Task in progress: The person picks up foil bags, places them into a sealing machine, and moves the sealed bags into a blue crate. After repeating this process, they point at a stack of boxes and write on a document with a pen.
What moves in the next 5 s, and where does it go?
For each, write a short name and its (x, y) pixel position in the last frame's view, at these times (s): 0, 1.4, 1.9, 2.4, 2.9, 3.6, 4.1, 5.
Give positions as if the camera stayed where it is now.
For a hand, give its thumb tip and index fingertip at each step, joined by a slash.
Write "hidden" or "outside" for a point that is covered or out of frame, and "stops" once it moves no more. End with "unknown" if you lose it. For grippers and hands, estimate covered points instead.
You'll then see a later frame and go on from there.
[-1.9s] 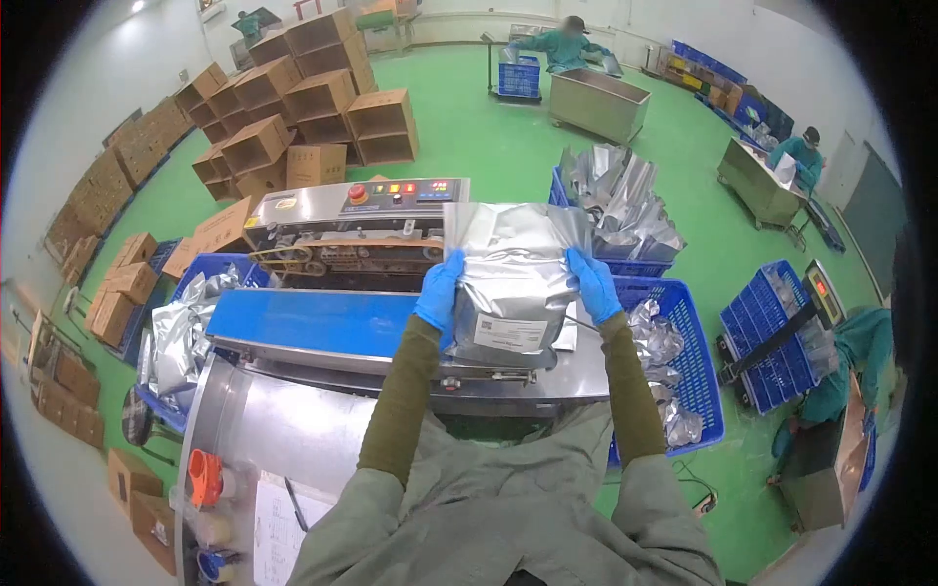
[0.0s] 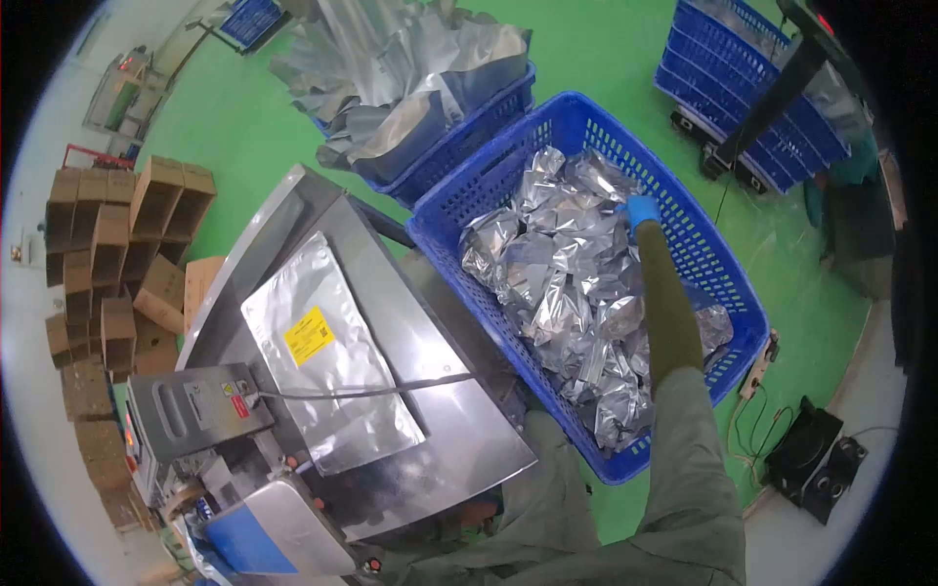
silver foil bag with white label: hidden outside outside (255, 543) (290, 517) (233, 578) (212, 575) outside

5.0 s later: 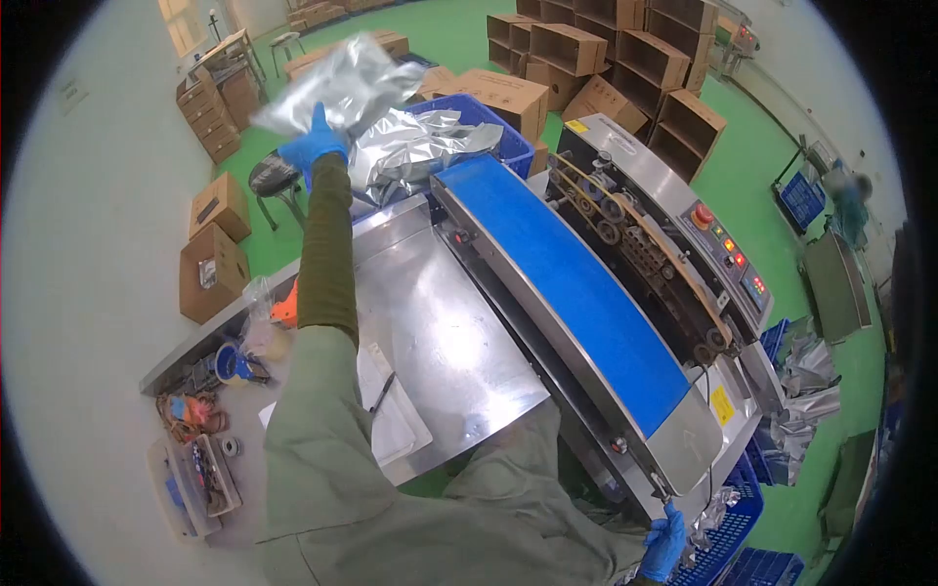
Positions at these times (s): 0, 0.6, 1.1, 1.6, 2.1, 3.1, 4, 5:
silver foil bag with white label: hidden (447, 143) (435, 10) hidden hidden hidden hidden hidden
silver foil bag with white label: (340, 88) (353, 148) (353, 148) hidden hidden hidden hidden hidden
silver foil bag: hidden hidden hidden hidden outside (781, 573) (778, 447) (687, 410)
left hand: (329, 102)/(288, 119) (414, 145)/(404, 138) (481, 19)/(455, 18) (508, 251)/(498, 237) (660, 350)/(636, 329) (765, 454)/(762, 441) (772, 399)/(769, 395) (690, 325)/(670, 339)
right hand: (681, 516)/(667, 509) (669, 528)/(661, 519) (672, 541)/(667, 531) outside/(654, 584) outside unknown

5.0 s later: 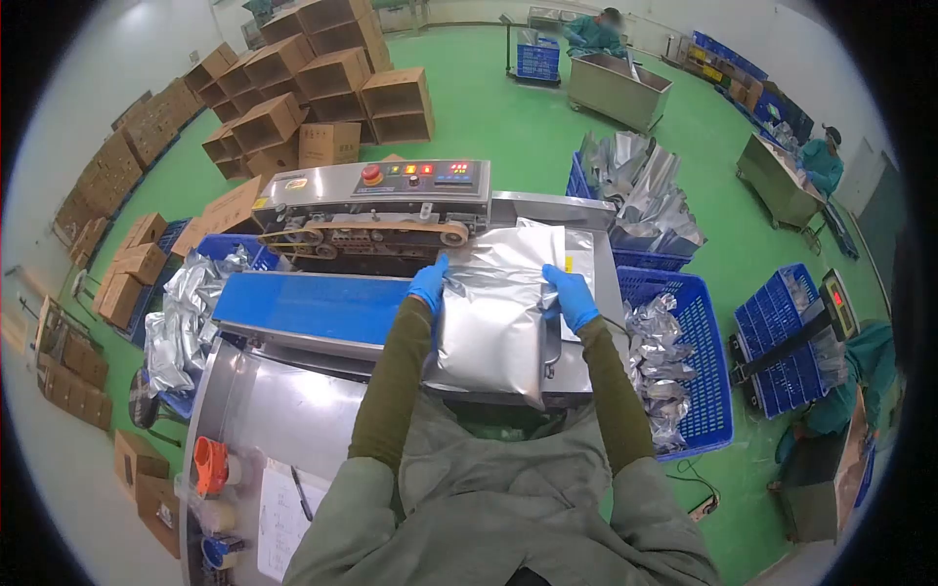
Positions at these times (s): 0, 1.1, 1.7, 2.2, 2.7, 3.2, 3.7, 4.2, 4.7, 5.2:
silver foil bag: (495, 311) (283, 303) (206, 306) (117, 296) hidden hidden hidden hidden hidden hidden
blue plastic crate of foil bags: (670, 362) (670, 362) (670, 362) (670, 362) (670, 362) (663, 381) (674, 389) (675, 383) (669, 373) (669, 373)
left hand: (441, 255)/(445, 277) (267, 323)/(275, 319) (198, 318)/(192, 323) (110, 355)/(109, 352) (249, 387)/(243, 381) (379, 330)/(368, 316) (377, 388)/(368, 378) (469, 399)/(473, 400) (506, 367)/(523, 366) (535, 388)/(538, 378)
right hand: (549, 269)/(542, 285) (579, 422)/(587, 438) (579, 428)/(579, 425) (576, 421)/(582, 434) (671, 458)/(673, 469) (671, 455)/(674, 457) (663, 468)/(667, 469) (667, 448)/(675, 449) (658, 444)/(657, 445) (652, 404)/(650, 405)

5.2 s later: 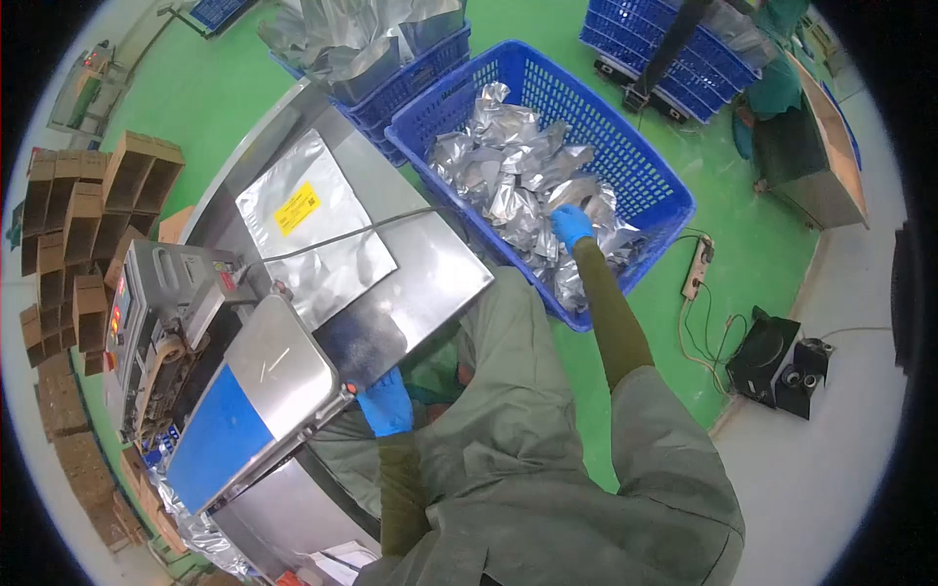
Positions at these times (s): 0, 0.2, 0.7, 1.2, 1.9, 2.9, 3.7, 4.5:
silver foil bag: (575, 199) (565, 199) (580, 172) (151, 275) (162, 437) (255, 375) (193, 479) (180, 529)
left hand: (372, 373)/(371, 352) (408, 385)/(408, 367) (342, 458)/(364, 465) (149, 512)/(128, 484) (145, 471)/(132, 465) (187, 363)/(209, 353) (218, 512)/(219, 500) (188, 545)/(191, 549)
right hand: (552, 215)/(552, 216) (537, 208)/(544, 206) (572, 72)/(588, 82) unknown

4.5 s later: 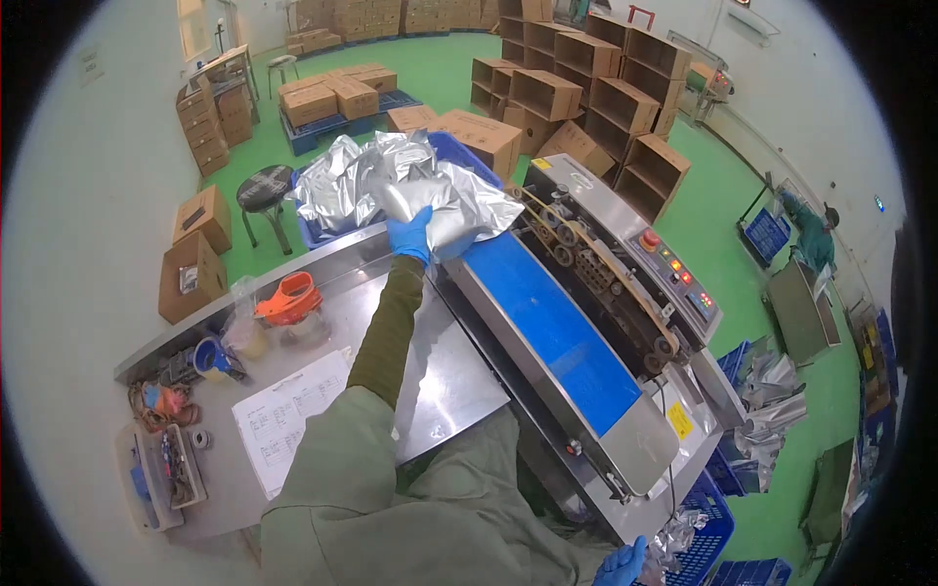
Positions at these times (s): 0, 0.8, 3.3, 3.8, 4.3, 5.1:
silver foil bag: hidden hidden (739, 535) (745, 525) (750, 517) (745, 464)
left hand: (429, 207)/(412, 199) (356, 228)/(379, 214) (498, 354)/(490, 348) unknown
right hand: (648, 540)/(632, 556) (633, 567)/(624, 574) (806, 511)/(801, 510) unknown

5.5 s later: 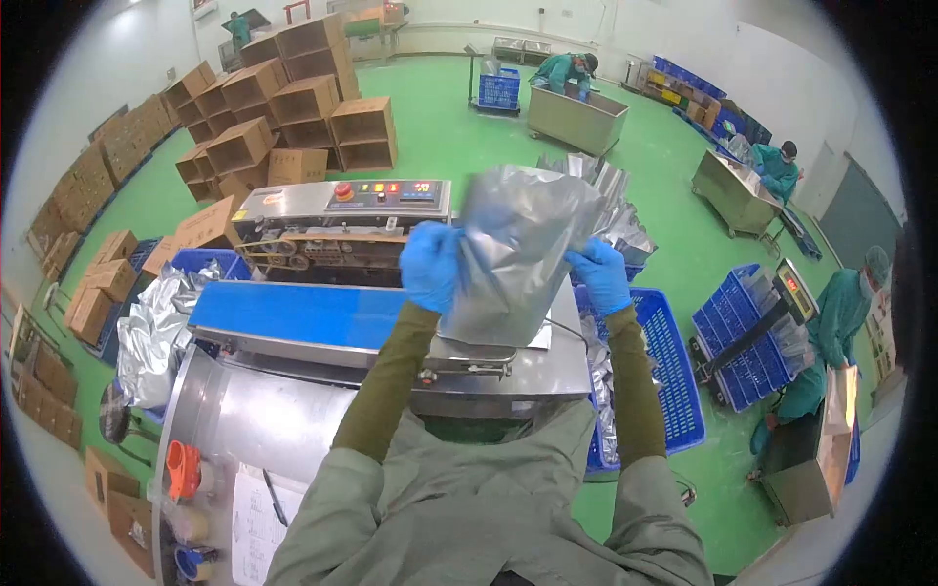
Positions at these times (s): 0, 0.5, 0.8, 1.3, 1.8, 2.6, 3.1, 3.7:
silver foil bag: (516, 255) (512, 262) (500, 278) (455, 318) (360, 320) (234, 299) (127, 260) hidden
left hand: (457, 230)/(452, 233) (464, 235)/(471, 245) (454, 241)/(470, 256) (407, 269)/(411, 284) (292, 369)/(308, 374) (214, 324)/(218, 318) (131, 271)/(108, 282) (239, 322)/(253, 309)
right hand: (567, 261)/(572, 259) (571, 250)/(561, 261) (562, 253)/(550, 261) (499, 273)/(496, 287) (571, 346)/(577, 357) (588, 425)/(588, 433) stops

